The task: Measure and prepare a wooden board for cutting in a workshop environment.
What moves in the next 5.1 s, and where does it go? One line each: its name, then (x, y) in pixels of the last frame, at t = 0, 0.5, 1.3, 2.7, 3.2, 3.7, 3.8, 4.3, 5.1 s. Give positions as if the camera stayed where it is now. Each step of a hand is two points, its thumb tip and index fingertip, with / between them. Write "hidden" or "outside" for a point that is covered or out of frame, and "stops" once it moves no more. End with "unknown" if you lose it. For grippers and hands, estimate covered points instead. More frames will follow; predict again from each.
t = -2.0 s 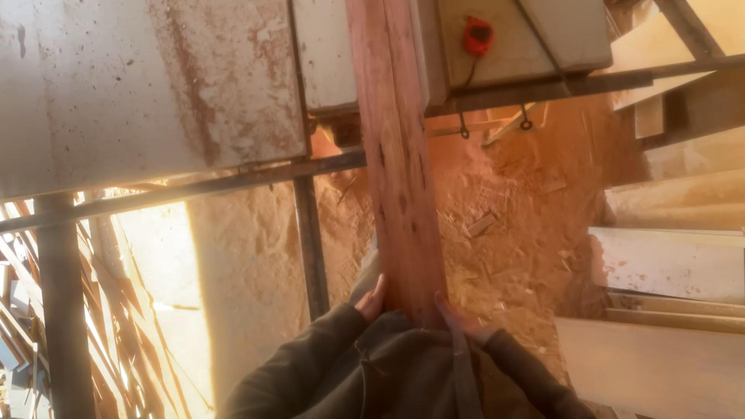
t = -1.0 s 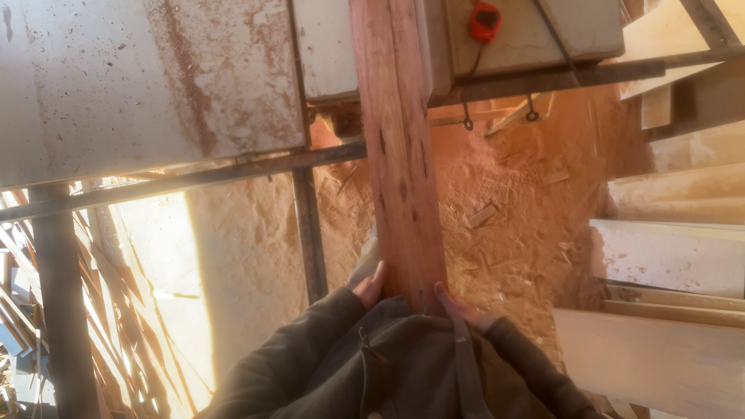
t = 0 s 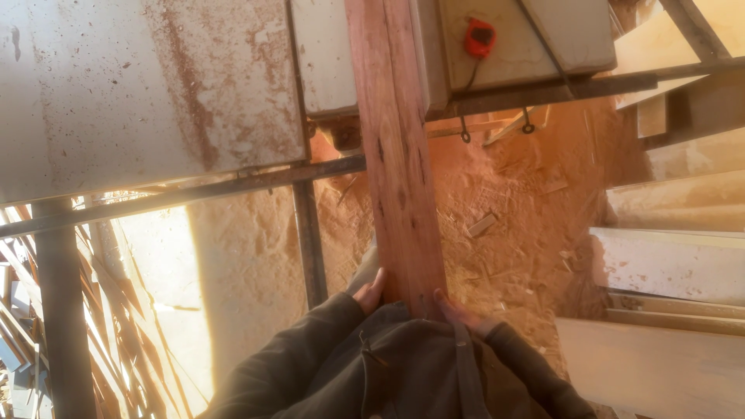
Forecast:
long reddish wooden board: (397, 158) (400, 159) (400, 143) stops
left hand: (381, 267)/(388, 290) (388, 277)/(388, 284) (391, 268)/(408, 283) (409, 291)/(406, 291) (409, 288)/(407, 287) (409, 287)/(404, 286) (409, 289)/(400, 289) (409, 285)/(404, 283) (409, 282)/(401, 283)

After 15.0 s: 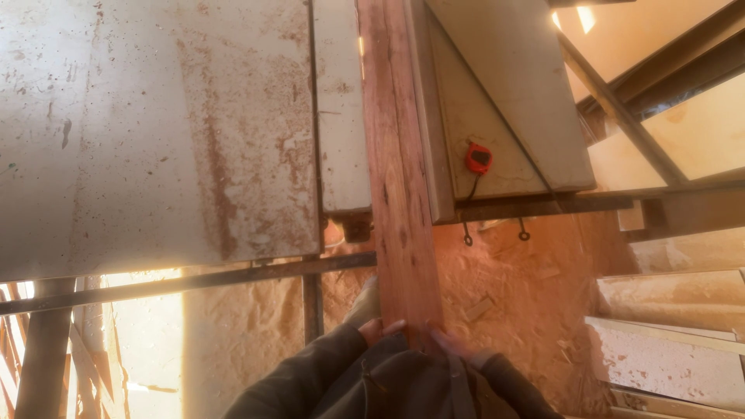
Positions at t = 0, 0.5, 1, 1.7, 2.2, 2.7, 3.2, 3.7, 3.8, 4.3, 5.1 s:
long reddish wooden board: (399, 182) (399, 181) (398, 180) (396, 181) (396, 184) (397, 181) (398, 181) (397, 180) (397, 179) (399, 178) (408, 201)
left hand: (404, 323)/(404, 318) (403, 323)/(401, 320) (402, 322)/(399, 317) (400, 323)/(399, 318) (401, 322)/(399, 319) (401, 322)/(400, 315) (399, 311)/(403, 306) (400, 317)/(402, 309) (400, 316)/(402, 309) (402, 315)/(404, 307) (410, 347)/(388, 324)

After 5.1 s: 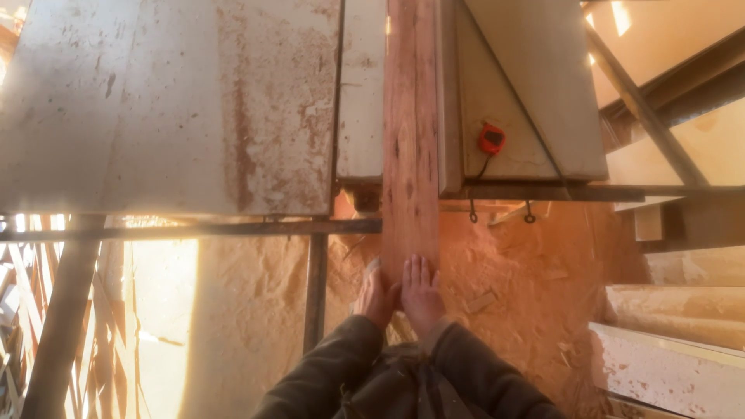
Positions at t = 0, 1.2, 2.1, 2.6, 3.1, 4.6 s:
long reddish wooden board: (411, 151) (405, 149) (407, 155) (410, 179) (409, 183) (410, 155)
left hand: (400, 287)/(381, 267) (383, 295)/(385, 286) (383, 288)/(389, 279) (382, 287)/(390, 273) stops
right hand: (405, 290)/(410, 258) (410, 282)/(408, 256) (412, 280)/(412, 254) (412, 272)/(411, 248) stops

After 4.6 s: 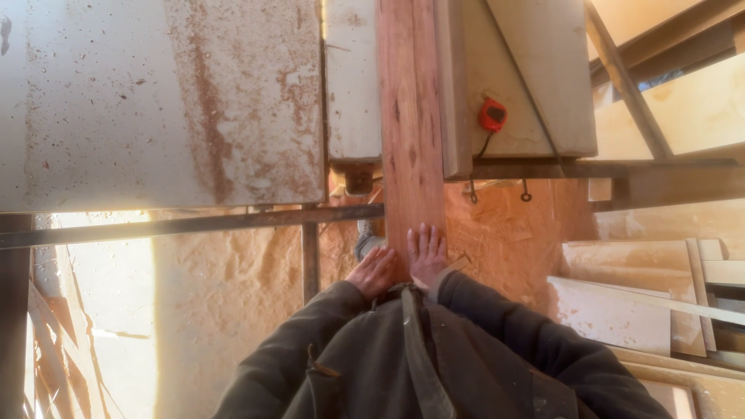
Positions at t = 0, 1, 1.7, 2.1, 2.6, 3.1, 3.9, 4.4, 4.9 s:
long reddish wooden board: (411, 134) (410, 137) (410, 153) (410, 151) (411, 149) (409, 146) stops
left hand: (387, 269)/(395, 256) (387, 265)/(394, 252) (383, 260)/(393, 247) (383, 260)/(393, 245) stops
right hand: (414, 256)/(413, 230) (413, 251)/(412, 225) (414, 246)/(412, 221) (413, 245)/(411, 220) stops

